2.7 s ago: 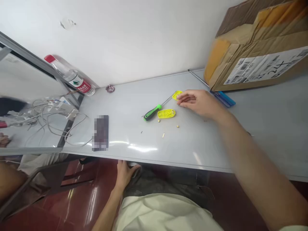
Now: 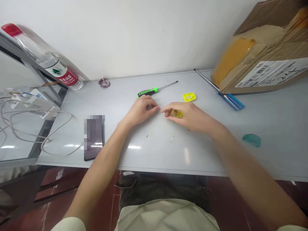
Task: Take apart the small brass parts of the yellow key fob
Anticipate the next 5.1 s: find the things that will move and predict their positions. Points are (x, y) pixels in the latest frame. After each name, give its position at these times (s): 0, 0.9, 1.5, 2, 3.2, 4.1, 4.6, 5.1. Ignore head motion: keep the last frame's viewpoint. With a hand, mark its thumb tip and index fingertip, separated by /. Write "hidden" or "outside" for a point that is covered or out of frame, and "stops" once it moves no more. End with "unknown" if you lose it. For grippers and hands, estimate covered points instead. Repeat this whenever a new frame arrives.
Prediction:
small brass block: (167, 121) (167, 121) (167, 118) (167, 117) (170, 113) (170, 108) stops
left hand: (158, 108)/(158, 110) (148, 119)/(147, 118) (166, 119)/(170, 118) (167, 117)/(168, 116) (171, 113)/(171, 107) (172, 110)/(171, 98) (169, 108)/(171, 96) (168, 104)/(169, 98)
right hand: (168, 117)/(161, 115) (172, 136)/(170, 140) (179, 111)/(176, 112) (176, 130)/(172, 129) (173, 112)/(170, 114) (175, 107)/(171, 110) stops

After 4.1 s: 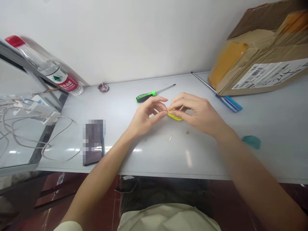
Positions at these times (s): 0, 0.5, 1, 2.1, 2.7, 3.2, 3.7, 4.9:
brass pin: (170, 138) (170, 138) (170, 138) (170, 138) (170, 138) (170, 138) (173, 141) (161, 137)
small brass block: (167, 112) (168, 112) (167, 111) (165, 112) (166, 112) hidden hidden (163, 135)
left hand: (170, 113)/(168, 102) (167, 111)/(168, 100) (165, 108)/(167, 101) (165, 108)/(168, 105) (167, 111)/(168, 101) (165, 129)/(167, 126) (166, 138)/(167, 141) (154, 139)/(162, 141)
right hand: (173, 111)/(169, 114) (172, 111)/(169, 114) (172, 110)/(168, 113) (170, 112)/(166, 114) (171, 111)/(167, 113) (175, 107)/(170, 104) (175, 120)/(171, 117) (166, 133)/(163, 136)

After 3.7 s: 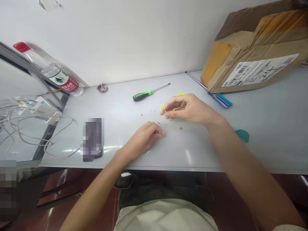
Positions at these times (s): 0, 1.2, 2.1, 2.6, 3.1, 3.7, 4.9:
brass pin: (164, 134) (157, 133) stops
tiny metal screw: (158, 123) (158, 123) (158, 123) (158, 123) (151, 124) (155, 114) (159, 127)
left hand: (160, 133)/(161, 136) (150, 135)/(157, 137) (153, 135)/(156, 136) (153, 135)/(157, 136) (149, 130)/(150, 128) (158, 118)/(154, 118) (153, 129)/(156, 126)
right hand: (166, 116)/(164, 113) (160, 129)/(158, 132) (160, 130)/(157, 133) (161, 125)/(157, 126) (153, 123)/(150, 125) (155, 117)/(155, 107) (158, 127)/(157, 120)

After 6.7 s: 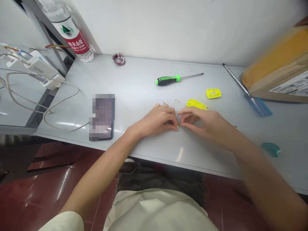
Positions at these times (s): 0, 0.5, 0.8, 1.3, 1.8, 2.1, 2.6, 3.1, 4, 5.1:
left hand: (179, 130)/(176, 129) (179, 129)/(175, 130) (179, 130)/(175, 131) (179, 130)/(176, 131) (178, 131)/(176, 131) (178, 131)/(176, 131) (177, 130)/(174, 128) (177, 126)/(177, 125) (180, 121)/(180, 122) (178, 128)/(176, 127)
right hand: (183, 124)/(177, 117) (182, 123)/(176, 121) (180, 123)/(178, 122) (181, 123)/(177, 118) (183, 122)/(177, 117) (181, 122)/(176, 116) (183, 123)/(179, 117) (183, 121)/(177, 119) (183, 121)/(179, 117) (186, 124)/(180, 125)

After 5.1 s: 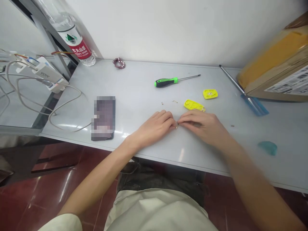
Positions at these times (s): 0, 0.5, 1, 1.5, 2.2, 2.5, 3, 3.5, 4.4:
green and black screwdriver: (176, 81) (176, 81) (176, 81) (176, 81) (176, 81) (176, 81) (176, 81) (232, 37) (223, 115)
blue-handled screwdriver: (244, 96) (244, 96) (244, 96) (244, 97) (252, 103) (250, 111) (247, 110) stops
left hand: (176, 127)/(174, 127) (175, 128)/(174, 127) (174, 124)/(175, 123) (175, 124)/(177, 119) (180, 123)/(184, 113) (179, 123)/(183, 116) (179, 126)/(182, 120) (177, 125)/(180, 122) (177, 124)/(179, 125)
right hand: (183, 123)/(178, 124) (183, 124)/(178, 125) (286, 107)/(291, 100) (249, 109)/(253, 102) (256, 109)/(252, 107) (251, 119)/(252, 113) (187, 93)/(181, 79) (232, 15)/outside (254, 114)/(276, 97)

